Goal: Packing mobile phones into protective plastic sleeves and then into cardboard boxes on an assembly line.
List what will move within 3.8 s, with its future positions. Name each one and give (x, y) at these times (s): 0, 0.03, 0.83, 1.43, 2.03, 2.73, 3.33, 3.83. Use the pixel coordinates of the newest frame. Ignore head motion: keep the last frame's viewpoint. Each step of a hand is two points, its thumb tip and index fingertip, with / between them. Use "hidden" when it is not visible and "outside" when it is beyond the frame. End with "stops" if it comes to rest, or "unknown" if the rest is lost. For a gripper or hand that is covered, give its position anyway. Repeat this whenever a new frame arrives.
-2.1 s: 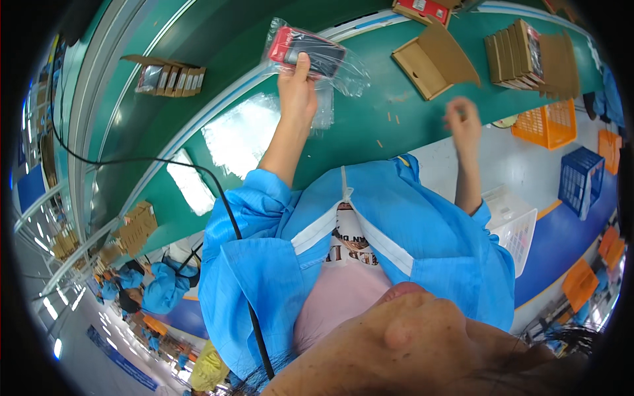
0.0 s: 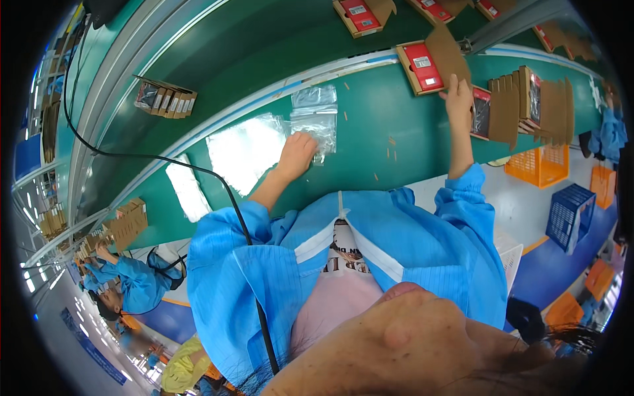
red phone: (423, 67) (425, 67) (376, 116) (378, 127) (352, 153) (329, 128) (331, 125) (314, 103)
clear plastic sleeve: (314, 129) (314, 128) (313, 131) (316, 127) (311, 127) (325, 129) (332, 126) (322, 108)
cardboard box: (432, 63) (431, 63) (426, 81) stops
left hand: (316, 152)/(315, 145) (316, 150)/(315, 145) (318, 148)/(318, 146) (336, 151)/(335, 149) (332, 151)/(334, 146) (294, 127)/(290, 123) (243, 135)/(232, 135) (310, 95)/(312, 91)
right hand: (454, 75)/(448, 77) (449, 79)/(445, 76) (435, 123)/(446, 128) (390, 129)/(392, 126) (358, 161)/(362, 161) (350, 133)/(347, 124) (349, 132)/(343, 123) (398, 141)/(391, 138)

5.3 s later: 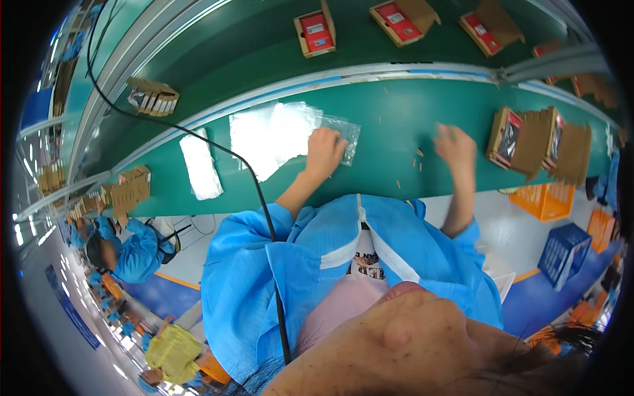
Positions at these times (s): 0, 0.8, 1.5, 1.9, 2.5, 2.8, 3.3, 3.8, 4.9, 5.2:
red phone: (316, 33) (349, 80) (378, 129) (368, 136) (364, 149) (389, 143) (392, 133) (386, 95) (516, 142) (516, 142)
clear plastic sleeve: (339, 139) (345, 139) (341, 137) (334, 135) (331, 131) (358, 116) (386, 131) (390, 101) (516, 144) (516, 144)
cardboard box: (317, 32) (382, 128) (525, 147) stops
left hand: (344, 142)/(339, 136) (347, 143)/(344, 140) (344, 145)/(343, 143) (335, 138)/(334, 137) (354, 150)/(356, 145) (372, 151)/(376, 145) (416, 186)/(419, 179) (387, 98)/(384, 84) (342, 113)/(339, 103) (340, 140)/(331, 133)
right hand: (443, 130)/(443, 132) (419, 137)/(399, 121) (377, 141)/(384, 112) (382, 142)/(384, 138) (375, 163)/(376, 162) (399, 159)/(397, 160) (399, 156)/(410, 136) (449, 158)/(468, 153) (505, 166)/(508, 178) (340, 57)/(356, 46)

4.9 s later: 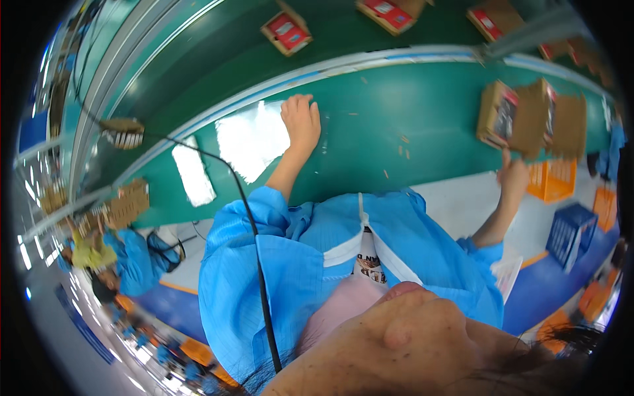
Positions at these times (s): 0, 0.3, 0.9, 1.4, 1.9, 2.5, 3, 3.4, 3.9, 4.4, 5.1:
red phone: (287, 33) (287, 33) (287, 33) (287, 33) (388, 109) (360, 147) (390, 139) (396, 135) (384, 123) (443, 75) (495, 100)
clear plastic sleeve: hidden (307, 131) (306, 132) (314, 131) (331, 130) (321, 130) (353, 122) (395, 134) (388, 127) (449, 79) (496, 102)
cardboard box: (287, 30) (287, 30) (379, 94) (450, 77) (454, 79) (454, 79) (454, 79) (454, 79) (454, 79) (453, 82) (508, 104)
left hand: (319, 107)/(314, 97) (322, 134)/(312, 128) (308, 129)/(305, 123) (327, 131)/(320, 127) (342, 140)/(342, 138) (331, 130)/(332, 126) (369, 144)/(373, 136) (402, 170)/(405, 162) (382, 118)/(384, 120) (440, 79)/(433, 62) (374, 83)/(370, 68)
right hand: (497, 141)/(502, 153) (311, 52)/(326, 39) (398, 112)/(378, 101) (459, 105)/(464, 97) (372, 106)/(378, 78) (373, 161)/(380, 155) (406, 156)/(399, 160) (408, 159)/(416, 147) (409, 149)/(403, 147) (457, 100)/(459, 103) (514, 130)/(509, 139)

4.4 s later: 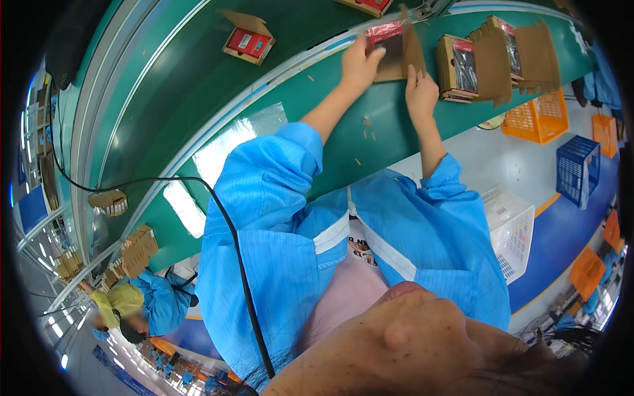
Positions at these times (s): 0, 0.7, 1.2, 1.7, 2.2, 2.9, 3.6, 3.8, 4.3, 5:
red phone: (385, 48) (441, 56) (460, 66) stops
clear plastic sleeve: (385, 49) (441, 57) (460, 68) stops
cardboard box: (396, 51) (458, 55) (472, 65) stops
red phone: (248, 44) (248, 44) (248, 44) (248, 44) (248, 44) (292, 124) (268, 131) (265, 125) (274, 112) (307, 43)
clear plastic sleeve: hidden hidden (271, 118) (269, 124) (276, 127) (269, 131) (274, 116) (280, 114) (283, 107) (312, 41)
cardboard box: (248, 39) (248, 39) (221, 50) (294, 97) (394, 58) stops
left hand: (383, 52)/(371, 38) (320, 77)/(312, 64) (293, 124)/(284, 123) (284, 127)/(283, 125) (292, 131)/(291, 128) (294, 134)/(293, 130) (300, 140)/(300, 130) (305, 142)/(305, 131) (293, 135)/(284, 126) (312, 50)/(307, 41)
right hand: (409, 68)/(413, 70) (477, 81)/(476, 91) (256, 54)/(269, 39) (346, 92)/(325, 83) (409, 102)/(422, 98) (336, 113)/(336, 109) (311, 139)/(318, 107) (309, 125)/(327, 87) (309, 93)/(306, 93) (415, 100)/(428, 88)

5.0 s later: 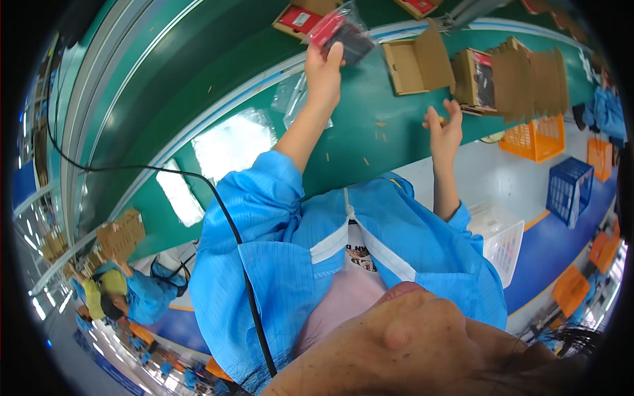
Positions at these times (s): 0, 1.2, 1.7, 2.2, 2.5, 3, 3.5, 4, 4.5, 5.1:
red phone: (341, 36) (495, 80) stops
clear plastic sleeve: (343, 36) (495, 82) stops
red phone: (299, 20) (299, 20) (273, 38) (373, 120) (368, 103) (361, 103) (318, 131) (295, 117) (287, 92) (313, 79)
clear plastic sleeve: hidden (284, 91) (258, 119) (264, 98) (282, 104) (286, 109) (288, 109) (272, 108) (288, 94) (322, 83)
cardboard box: (302, 18) (302, 18) (268, 34) (337, 90) (420, 64) stops
left hand: (340, 44)/(335, 35) (296, 88)/(281, 83) (257, 104)/(247, 104) (293, 107)/(287, 104) (301, 120)/(300, 117) (306, 121)/(304, 120) (288, 113)/(289, 113) (299, 118)/(299, 111) (297, 131)/(293, 117) (310, 77)/(318, 71)
right hand: (431, 108)/(444, 98) (495, 130)/(501, 133) (309, 29)/(310, 22) (392, 103)/(373, 91) (433, 94)/(442, 102) (350, 92)/(359, 77) (335, 143)/(338, 135) (310, 124)/(324, 97) (310, 95)/(304, 90) (406, 111)/(410, 101)

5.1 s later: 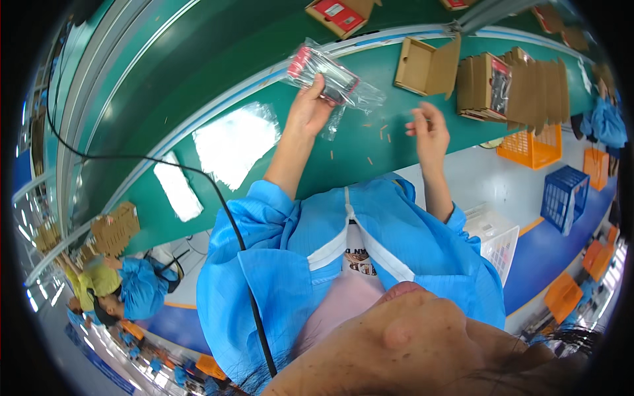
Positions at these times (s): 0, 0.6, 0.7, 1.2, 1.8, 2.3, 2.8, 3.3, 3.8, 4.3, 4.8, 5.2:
red phone: (323, 74) (401, 77) (397, 75) (476, 73) (506, 87) stops
clear plastic sleeve: (332, 79) (402, 79) (398, 77) (477, 75) (507, 89) stops
cardboard box: (427, 66) (410, 77) (409, 75) (492, 78) (517, 91) stops
red phone: (336, 14) (336, 14) (336, 14) (336, 14) (336, 14) (336, 14) (336, 14) (336, 14) (384, 75) (321, 124) (312, 119) (332, 115)
clear plastic sleeve: hidden (326, 81) (326, 81) (330, 86) (293, 83) (303, 93) (301, 92) (297, 94) (295, 100) (285, 106) (319, 112) (338, 117)
cardboard box: (341, 13) (341, 13) (341, 13) (341, 13) (341, 13) (349, 55) (364, 90) (446, 53) stops
left hand: (321, 73)/(328, 67) (397, 87)/(387, 70) (393, 83)/(385, 63) (342, 87)/(339, 72) (293, 82)/(288, 85) (327, 118)/(318, 110) (327, 118)/(316, 113) (318, 118)/(315, 114) (318, 120)/(317, 118) (303, 113)/(304, 113) (335, 152)/(340, 144) (325, 129)/(325, 129)
right hand: (414, 113)/(418, 103) (419, 94)/(420, 94) (419, 93)/(420, 94) (498, 108)/(498, 111) (351, 42)/(368, 29) (383, 68)/(364, 56) (408, 101)/(387, 87) (421, 89)/(437, 97) (392, 66)/(405, 53) (350, 133)/(357, 119) (336, 131)/(344, 125) (354, 125)/(346, 123)

